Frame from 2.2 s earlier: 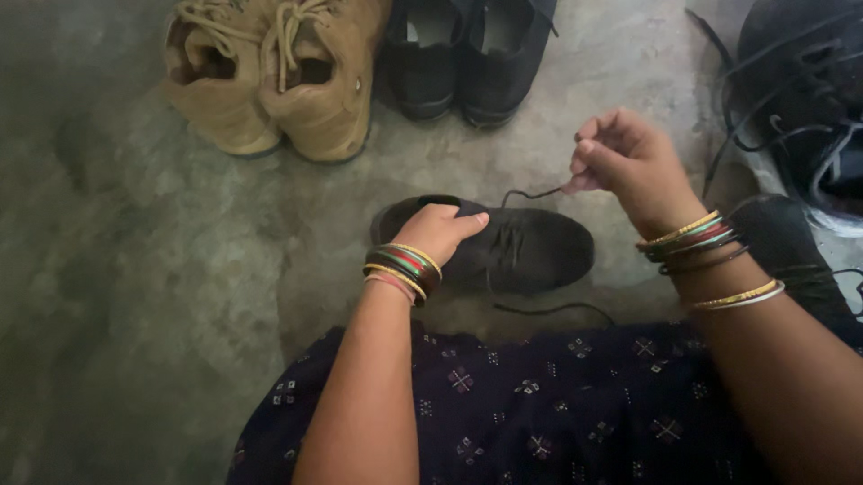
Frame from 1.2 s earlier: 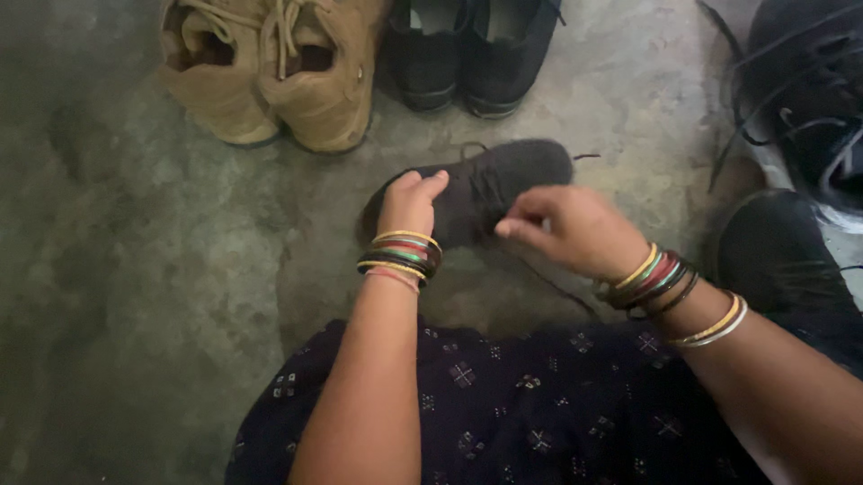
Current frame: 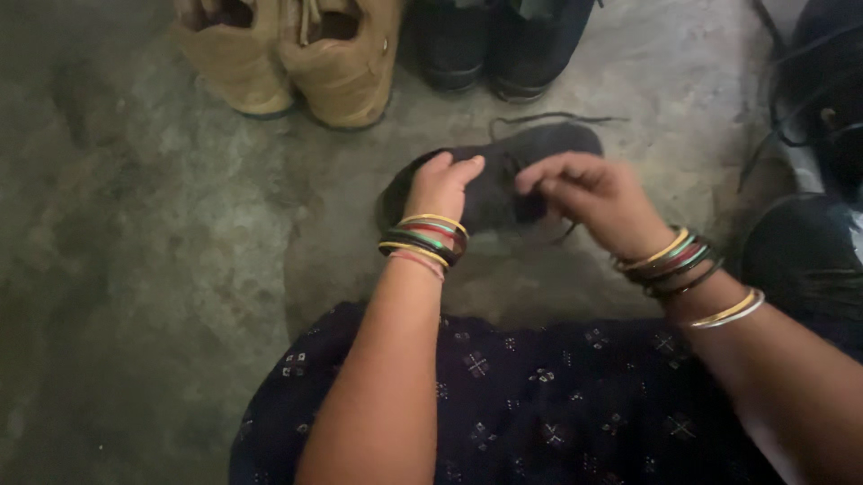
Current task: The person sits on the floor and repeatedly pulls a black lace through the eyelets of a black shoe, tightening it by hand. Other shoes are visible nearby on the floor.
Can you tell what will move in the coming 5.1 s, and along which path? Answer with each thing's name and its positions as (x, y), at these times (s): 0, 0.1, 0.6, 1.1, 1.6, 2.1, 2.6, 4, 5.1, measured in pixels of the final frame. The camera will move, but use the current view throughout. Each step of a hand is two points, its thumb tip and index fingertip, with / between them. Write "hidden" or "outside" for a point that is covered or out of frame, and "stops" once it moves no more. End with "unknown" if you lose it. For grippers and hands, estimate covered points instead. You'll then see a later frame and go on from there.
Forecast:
black lace-up shoe: (491, 181) (499, 198) (500, 195) (499, 195) (496, 194) (493, 201) (491, 195) (520, 171) (516, 185)
black shoelace: (515, 167) (514, 183) (512, 173) (511, 167) (528, 158) (531, 158) (511, 167) (537, 153) (524, 149)
left hand: (475, 159)/(471, 170) (488, 156)/(475, 187) (495, 149)/(482, 182) (488, 145)/(480, 180) (470, 151)/(477, 172) (468, 153)/(476, 171) (466, 149)/(471, 155) (496, 138)/(506, 177) (503, 155)/(489, 191)
right hand: (545, 187)/(527, 181) (537, 203)/(520, 184) (530, 194)/(519, 184) (537, 184)/(525, 169) (545, 173)/(541, 165) (555, 168)/(542, 158) (528, 185)/(523, 174) (537, 173)/(549, 170) (528, 177)/(535, 169)

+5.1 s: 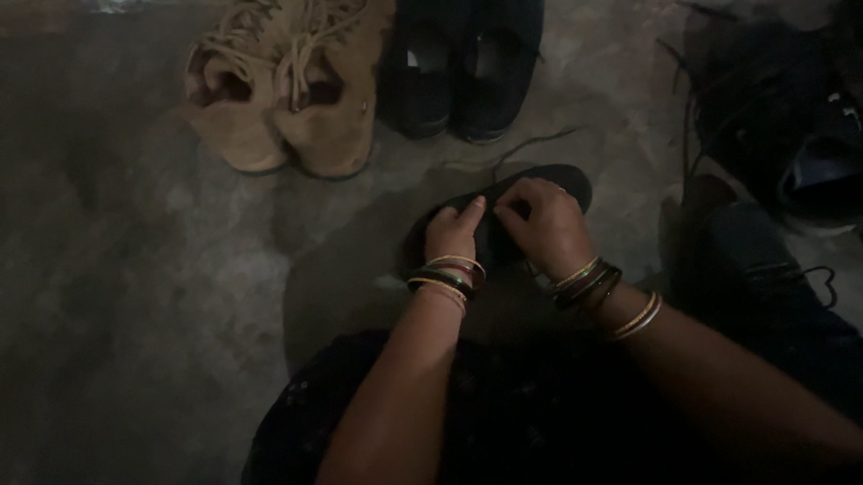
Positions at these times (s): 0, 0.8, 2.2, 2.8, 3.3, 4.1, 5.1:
black lace-up shoe: (494, 220) (508, 184) (495, 190) (441, 192) (421, 241) (428, 228) (395, 237)
black shoelace: (495, 189) (513, 189) (500, 191) (544, 164) (530, 208) (412, 187) (446, 174)
left hand: (480, 195)/(471, 228) (504, 199)/(483, 210) (499, 202)/(482, 225) (415, 179)/(388, 172) (384, 196)/(360, 192) (424, 190)/(427, 186) (433, 177)/(431, 175)
right hand: (501, 212)/(507, 204) (515, 195)/(520, 188) (504, 192)/(501, 183) (614, 76)/(608, 86) (628, 119)/(640, 126) (418, 173)/(433, 169) (464, 137)/(459, 142)

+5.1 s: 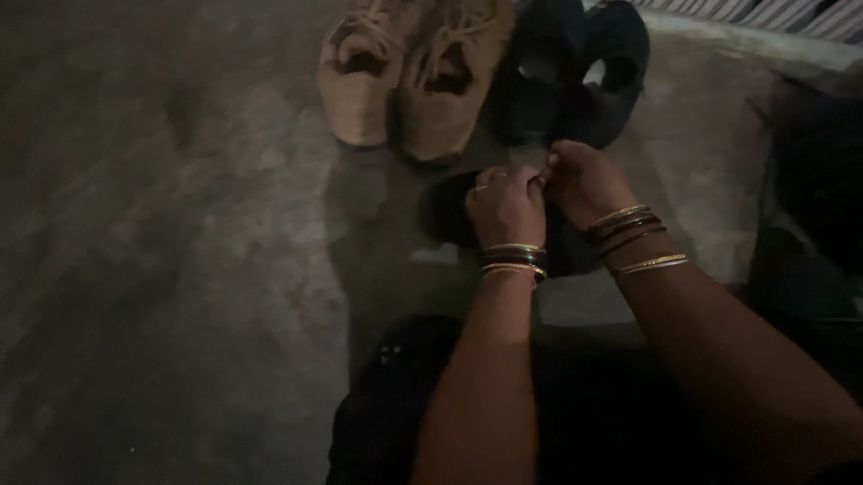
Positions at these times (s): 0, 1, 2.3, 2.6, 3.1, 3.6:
black lace-up shoe: (510, 220) (490, 220) (520, 184) (456, 186) (325, 219) (306, 251)
black shoelace: (543, 176) (495, 179) (542, 187) (500, 194) (396, 258) (358, 290)
left hand: (535, 176)/(533, 173) (348, 137)/(340, 158) (507, 191)/(491, 177) (429, 199)/(420, 178) (316, 230)/(297, 199) (296, 262)/(276, 231)
right hand: (565, 145)/(560, 149) (560, 96)/(551, 103) (566, 209)/(556, 208) (530, 219)/(515, 215) (439, 234)/(441, 232) (359, 249)/(338, 240)

